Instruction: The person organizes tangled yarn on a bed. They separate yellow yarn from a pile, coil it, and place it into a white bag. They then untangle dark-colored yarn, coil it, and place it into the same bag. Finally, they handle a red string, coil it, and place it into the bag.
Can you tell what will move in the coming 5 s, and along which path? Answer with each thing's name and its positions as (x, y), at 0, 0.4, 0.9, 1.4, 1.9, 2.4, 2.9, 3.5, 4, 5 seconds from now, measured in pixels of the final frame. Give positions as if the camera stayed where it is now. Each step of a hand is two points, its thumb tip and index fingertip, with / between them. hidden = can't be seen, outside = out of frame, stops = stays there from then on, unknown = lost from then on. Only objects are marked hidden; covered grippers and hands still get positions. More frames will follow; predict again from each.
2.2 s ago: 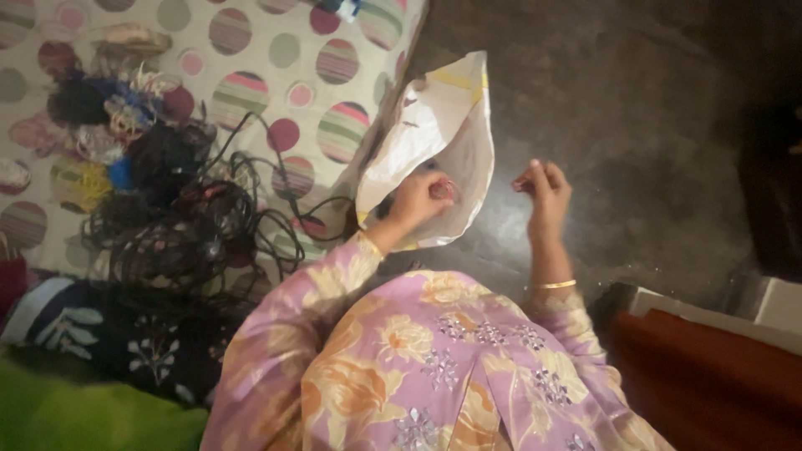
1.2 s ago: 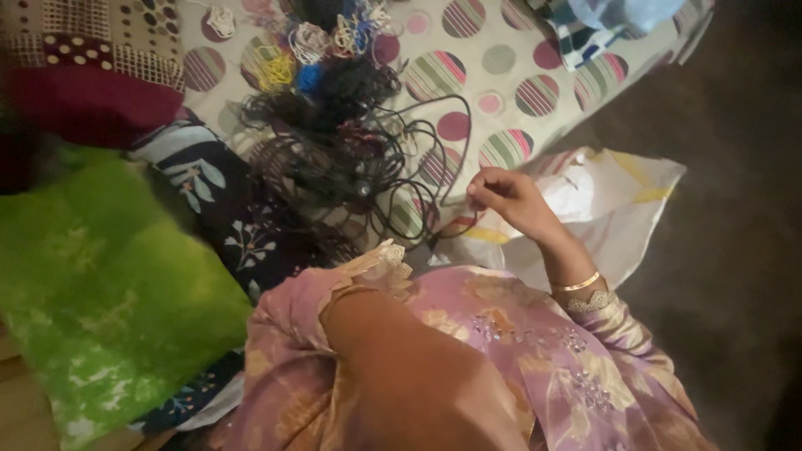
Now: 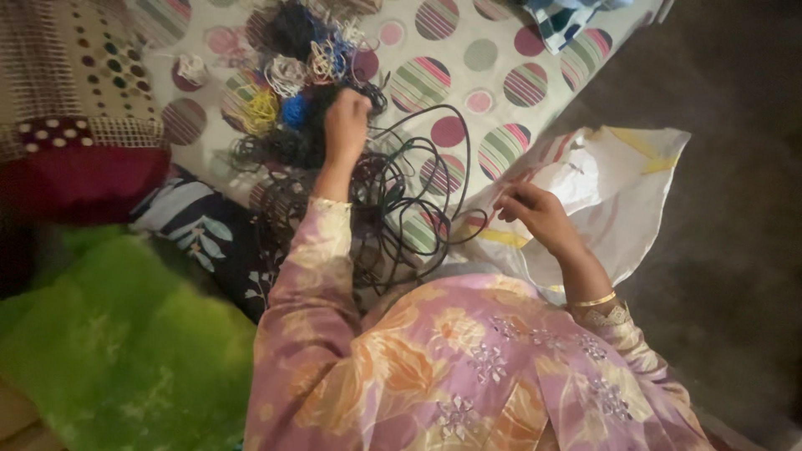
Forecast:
thin pale yellow string: (366, 103) (400, 92) (393, 130) (531, 144) (578, 201) (651, 214) (644, 233) (679, 247) (655, 273) hidden
left hand: (367, 105)/(364, 107) (404, 94)/(402, 79) (384, 113)/(364, 86) (511, 157)/(519, 115) (564, 196)/(557, 178) (584, 232)/(584, 222) (617, 213)/(632, 202) (647, 284)/(666, 276) (670, 286)/(696, 264) (568, 256)/(562, 229)
right hand: (504, 201)/(499, 201) (465, 192)/(465, 160) (458, 171)/(445, 163) (546, 146)/(531, 173) (616, 210)/(581, 227) (752, 184)/(731, 146) (671, 233)/(619, 252) (668, 244)/(670, 233) (652, 277)/(629, 289) (577, 234)/(585, 231)

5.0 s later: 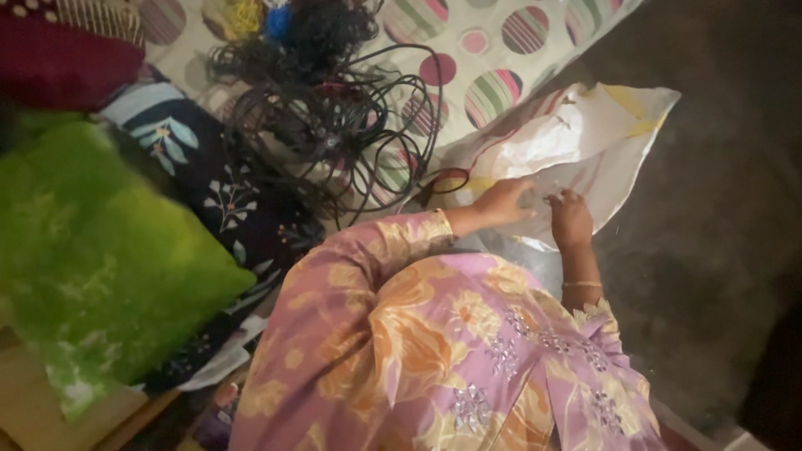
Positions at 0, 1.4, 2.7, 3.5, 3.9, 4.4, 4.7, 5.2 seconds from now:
red string: (333, 88) (352, 72) (422, 126) (324, 114) (396, 22) (402, 49) (486, 2) (492, 65)
left hand: (536, 211)/(536, 184) (359, 80)/(353, 72) outside outside outside (221, 19)/(203, 15) (357, 77)/(344, 41) (491, 91)/(501, 46)
right hand: (549, 192)/(558, 192) (419, 137)/(414, 131) (350, 119)/(344, 101) (391, 164)/(389, 155) (628, 2)/(630, 34) outside/(626, 13) outside (564, 17)/(548, 48)

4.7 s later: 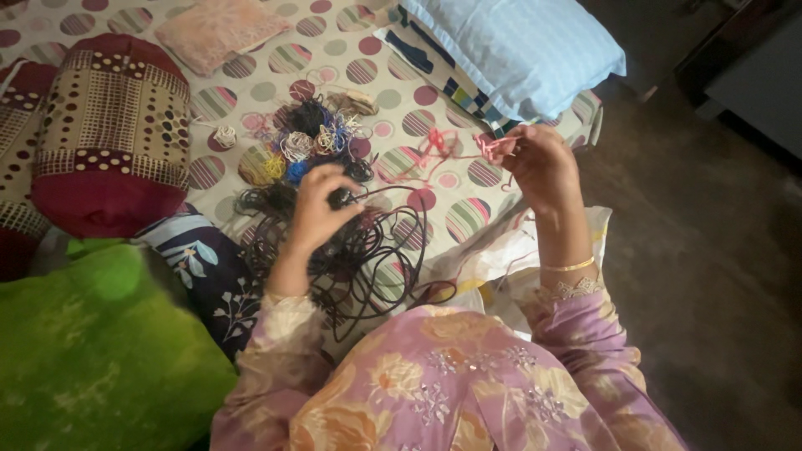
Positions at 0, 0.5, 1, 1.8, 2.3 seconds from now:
red string: (449, 148) (461, 183) (495, 186) (473, 204) (464, 219)
left hand: (361, 205)/(351, 181) (464, 203)/(465, 172) (492, 216)/(476, 226) (454, 214)/(427, 215) (447, 207)/(452, 190)
right hand: (532, 131)/(516, 137) (503, 151)/(498, 170) (506, 138)/(506, 157) (500, 180)/(483, 190) (472, 204)/(462, 218)

